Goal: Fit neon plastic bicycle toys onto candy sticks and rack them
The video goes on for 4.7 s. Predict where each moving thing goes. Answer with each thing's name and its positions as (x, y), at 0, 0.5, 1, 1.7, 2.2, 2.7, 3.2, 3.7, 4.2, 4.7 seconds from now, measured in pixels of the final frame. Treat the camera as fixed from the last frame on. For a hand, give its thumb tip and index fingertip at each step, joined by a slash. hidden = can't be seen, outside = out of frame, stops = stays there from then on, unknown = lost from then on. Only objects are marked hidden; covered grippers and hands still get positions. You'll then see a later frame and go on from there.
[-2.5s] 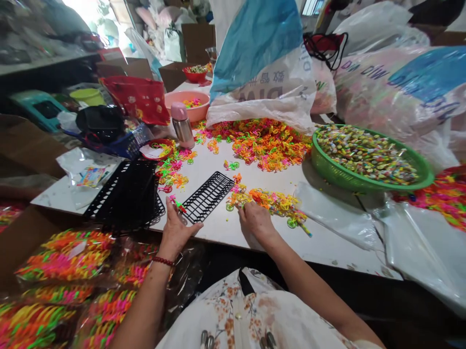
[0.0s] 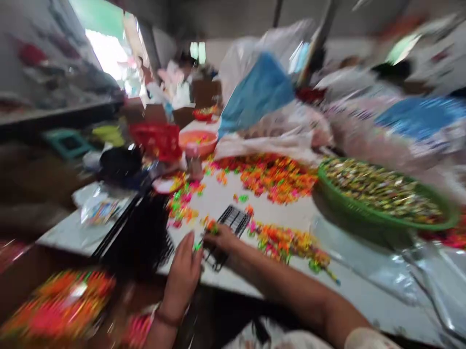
black plastic grid rack: (226, 233) (224, 233) (228, 234) (223, 237) (223, 240) (220, 241) (225, 237) (223, 241) (228, 242) (230, 241)
orange bicycle candy stick: (211, 227) (203, 242) (204, 248) hidden hidden hidden hidden hidden hidden hidden
pink and green bicycle candy stick: hidden hidden hidden (252, 224) (253, 223) (234, 212) (203, 245) (201, 240) (200, 244) (198, 244)
left hand: (198, 256)/(196, 235) (196, 254)/(191, 232) (204, 258)/(204, 235) (204, 252)/(208, 247) (200, 249)/(204, 243) (198, 250)/(198, 227) (198, 251)/(196, 227) (204, 252)/(204, 229) (203, 250)/(202, 229) (203, 251)/(198, 227)
right hand: (204, 236)/(205, 233) (200, 248)/(200, 248) (217, 254)/(213, 247) (265, 229)/(266, 227) (261, 224)/(263, 226) (232, 218)/(232, 217) (202, 248)/(200, 249) (251, 241)/(250, 239) (260, 234)/(261, 233) (207, 235)/(210, 234)

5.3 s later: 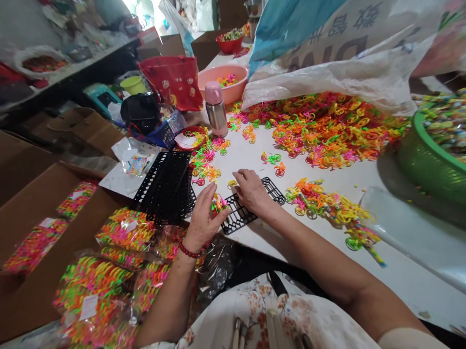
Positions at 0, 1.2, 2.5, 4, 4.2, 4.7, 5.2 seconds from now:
pink and green bicycle candy stick: (220, 205) (217, 205) (281, 260) (285, 267) (285, 271) (285, 273) (284, 280)
left hand: (228, 210)/(219, 185) (221, 203)/(217, 198) (286, 239)/(280, 236) (285, 259)/(280, 256) (284, 259)/(278, 257) (283, 257)/(277, 258) (279, 255)/(273, 262)
right hand: (237, 188)/(231, 179) (239, 186)/(238, 184) (279, 233)/(272, 227) (291, 271)/(286, 258) (292, 271)/(285, 261) (289, 263)/(283, 259) (287, 268)/(282, 267)

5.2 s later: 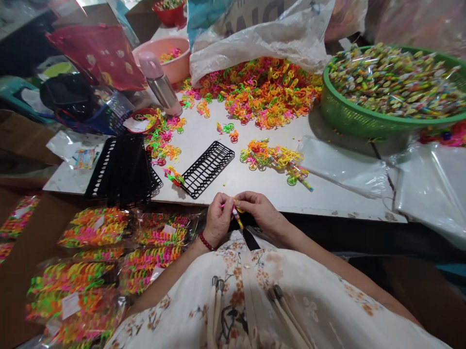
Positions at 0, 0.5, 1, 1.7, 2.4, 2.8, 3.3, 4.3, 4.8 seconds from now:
pink and green bicycle candy stick: (237, 214) (227, 197) (213, 191) (181, 169) (183, 172) hidden hidden (182, 168) (180, 169)
green and yellow bicycle candy stick: hidden hidden hidden hidden hidden (254, 153) (252, 141) (207, 160) (208, 157)
left hand: (232, 198)/(230, 207) (223, 187)/(224, 196) (204, 188)/(213, 190) (169, 170)/(164, 154) (184, 175)/(183, 157) (190, 176)/(192, 168) (189, 175)/(187, 156) (184, 173)/(180, 152) (183, 173)/(179, 153)
right hand: (235, 203)/(234, 205) (238, 194)/(242, 185) (225, 191)/(223, 193) (186, 175)/(186, 176) (198, 175)/(194, 170) (256, 158)/(259, 159) (257, 142)/(254, 146) (206, 163)/(212, 166) (200, 164)/(206, 163)

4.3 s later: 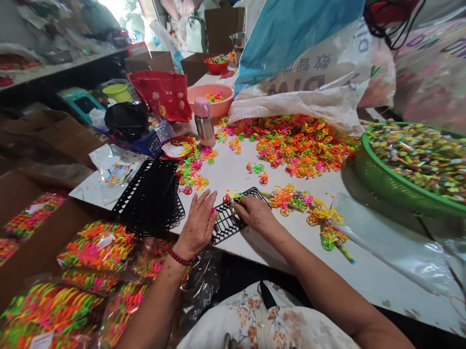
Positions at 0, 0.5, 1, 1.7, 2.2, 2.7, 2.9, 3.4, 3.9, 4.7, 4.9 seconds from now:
black plastic grid rack: (239, 213) (238, 214) (240, 210) (240, 215) (246, 206) stops
green and yellow bicycle candy stick: (233, 198) (234, 195) (220, 206) (223, 214) (231, 206) (223, 203) stops
orange bicycle candy stick: hidden hidden hidden hidden (276, 186) (281, 180) (282, 195) (276, 216) (280, 217) (249, 221) (238, 226)
left hand: (215, 215)/(218, 194) (213, 215)/(216, 195) (213, 215)/(216, 194) (223, 219)/(230, 202) (232, 211)/(237, 195) (240, 224)/(247, 209) (259, 232)/(263, 227) (271, 221)/(268, 215) (272, 215)/(274, 213) (244, 236)/(246, 232) (233, 244)/(236, 240)
right hand: (235, 205)/(239, 208) (229, 205)/(234, 204) (220, 210)/(217, 212) (237, 207)/(232, 202) (276, 194)/(273, 189) (282, 196)/(281, 189) (282, 209)/(277, 207) (296, 225)/(291, 225) (301, 233)/(296, 234) (248, 238)/(244, 232) (234, 245)/(231, 238)

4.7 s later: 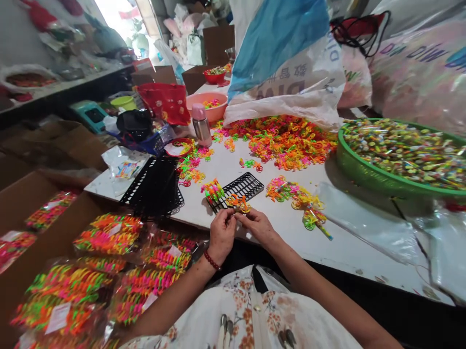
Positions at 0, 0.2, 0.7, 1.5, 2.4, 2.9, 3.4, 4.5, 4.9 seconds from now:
orange bicycle candy stick: (238, 204) (228, 208) (224, 209) (222, 211) (217, 211) (215, 192) hidden hidden hidden
orange and yellow bicycle candy stick: hidden hidden hidden hidden hidden (275, 190) (242, 201) (220, 190) (218, 190)
left hand: (234, 216)/(236, 213) (224, 223)/(227, 220) (214, 218)/(215, 212) (215, 217)/(215, 213) (214, 218)/(215, 214) (218, 215)/(222, 201) (220, 212)/(223, 196) (224, 212)/(232, 198) (225, 211)/(230, 193)
right hand: (236, 216)/(234, 214) (224, 220)/(222, 218) (220, 216)/(217, 213) (222, 216)/(218, 215) (218, 218)/(216, 219) (283, 191)/(278, 187) (241, 205)/(238, 207) (256, 199)/(255, 195) (277, 193)/(274, 192)

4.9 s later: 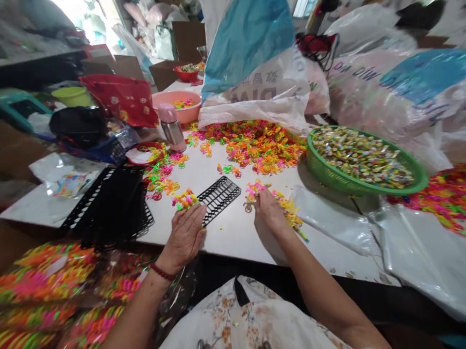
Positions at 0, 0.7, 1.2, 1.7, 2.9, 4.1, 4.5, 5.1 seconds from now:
black plastic grid rack: (215, 201) (210, 194) (210, 192) (211, 194) (217, 199) (215, 193) (216, 194) (220, 200)
pink and orange bicycle candy stick: (253, 195) (208, 213) (206, 217) (201, 218) hidden hidden hidden hidden
yellow bicycle candy stick: hidden hidden hidden hidden (280, 205) hidden (205, 214) (206, 218)
left hand: (203, 228)/(208, 208) (199, 226)/(196, 203) (201, 224)/(202, 201) (202, 222)/(207, 206) (205, 223)/(215, 208) (203, 221)/(205, 197) (206, 220)/(212, 201) (204, 221)/(212, 208)
right hand: (258, 199)/(255, 198) (203, 218)/(205, 222) (204, 222)/(200, 221) (200, 221)/(198, 223) (280, 214)/(280, 215) unknown

